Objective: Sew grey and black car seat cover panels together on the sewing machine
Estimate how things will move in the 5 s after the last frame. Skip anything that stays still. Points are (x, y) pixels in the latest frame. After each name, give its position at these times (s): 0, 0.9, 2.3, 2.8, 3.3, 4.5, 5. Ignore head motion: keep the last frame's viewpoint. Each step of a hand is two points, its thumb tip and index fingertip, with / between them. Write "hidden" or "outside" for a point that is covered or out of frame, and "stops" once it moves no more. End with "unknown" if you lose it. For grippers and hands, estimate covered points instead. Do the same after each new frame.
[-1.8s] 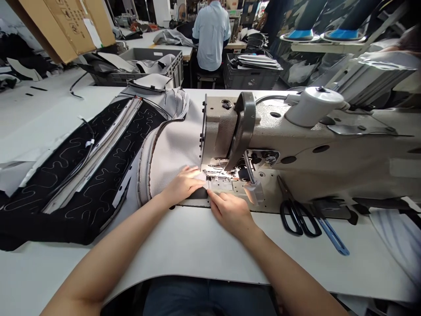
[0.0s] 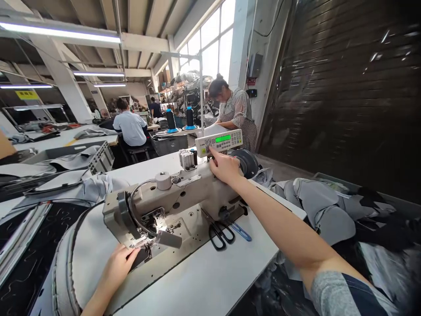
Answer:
grey and black car seat cover: (49, 246) outside hidden hidden hidden hidden hidden
left hand: (137, 248)/(140, 250) (130, 255)/(138, 252) unknown
right hand: (213, 159)/(210, 146) outside outside outside outside outside outside

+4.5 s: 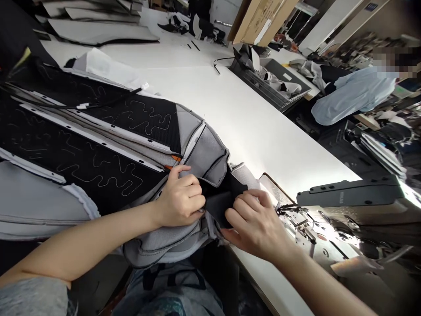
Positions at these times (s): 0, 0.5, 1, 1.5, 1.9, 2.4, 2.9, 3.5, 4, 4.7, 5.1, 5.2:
grey and black car seat cover: (122, 162) (130, 163) (130, 164) (132, 163) (130, 163) (132, 161) (133, 165) (138, 171) (146, 170) (142, 170) (137, 171) (135, 171)
left hand: (204, 201)/(193, 206) (191, 212)/(187, 222) (191, 212)/(185, 223) (200, 209)/(206, 207) (196, 212)/(197, 213) (195, 207)/(190, 214) (203, 216)/(199, 214) (208, 210)/(196, 212) (202, 211)/(197, 210) (202, 211)/(197, 211) (207, 211)/(195, 213) (203, 212)/(197, 212)
right hand: (230, 218)/(236, 226) (227, 227)/(223, 235) (224, 224)/(223, 234) (224, 222)/(222, 231) (222, 221)/(221, 230) (223, 222)/(221, 230) (230, 205)/(234, 199) (215, 202)/(218, 213) (211, 197)/(224, 210) (211, 198)/(220, 212) (211, 200)/(214, 209) (211, 200)/(214, 209)

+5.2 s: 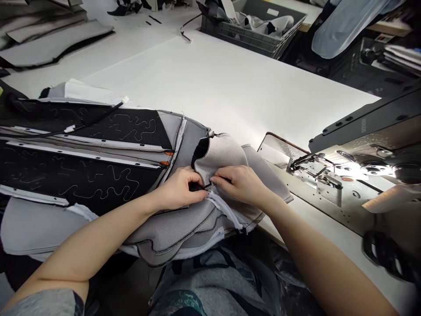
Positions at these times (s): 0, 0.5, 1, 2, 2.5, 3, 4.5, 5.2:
grey and black car seat cover: (125, 174) (123, 175) (120, 177) (165, 178) (150, 176) (134, 174) (130, 174) (130, 173)
blue thread snips: hidden hidden hidden outside outside (392, 256) (224, 190) (251, 226)
right hand: (212, 178)/(219, 185) (219, 193)/(212, 195) (212, 190)/(207, 189) (260, 203)/(251, 197) outside (336, 243)/(331, 241) (228, 179)/(204, 175) (236, 202)/(226, 202)

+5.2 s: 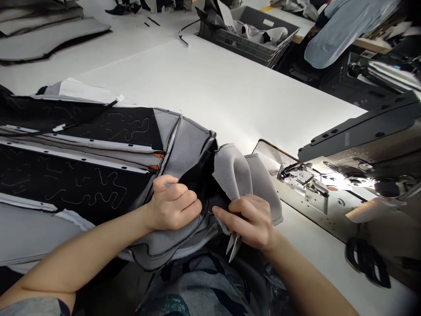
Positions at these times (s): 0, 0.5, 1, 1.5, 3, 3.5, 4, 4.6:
grey and black car seat cover: (118, 180) (134, 171) (143, 182) (161, 183) (219, 140) (215, 151) (213, 147) (212, 147)
blue thread snips: (235, 241) (244, 221) (268, 185) (338, 245) (407, 309) stops
left hand: (194, 202)/(193, 208) (202, 196)/(198, 200) (214, 178)/(211, 160) (227, 166)/(206, 163) (278, 131)/(264, 133) (277, 143)/(264, 148) (261, 168)/(254, 170) (254, 161)/(257, 160)
right hand: (225, 211)/(216, 211) (231, 202)/(222, 202) (251, 179)/(247, 178) (318, 227)/(316, 218) unknown

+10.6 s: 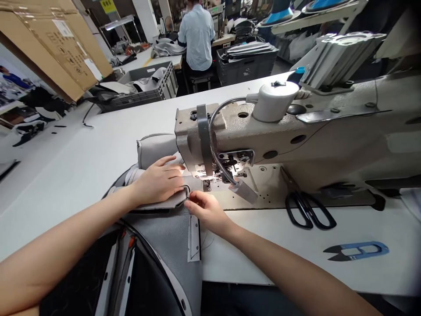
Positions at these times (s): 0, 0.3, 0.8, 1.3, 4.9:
grey and black car seat cover: (135, 237) (131, 234) (117, 244) (113, 245) (139, 242)
left hand: (182, 184)/(177, 186) (181, 188)/(179, 189) (154, 201)/(158, 204) (153, 207)/(152, 215) unknown
right hand: (187, 202)/(188, 199) (183, 202)/(183, 196) (164, 213)/(163, 196) (169, 210)/(156, 206) (211, 200)/(204, 190)

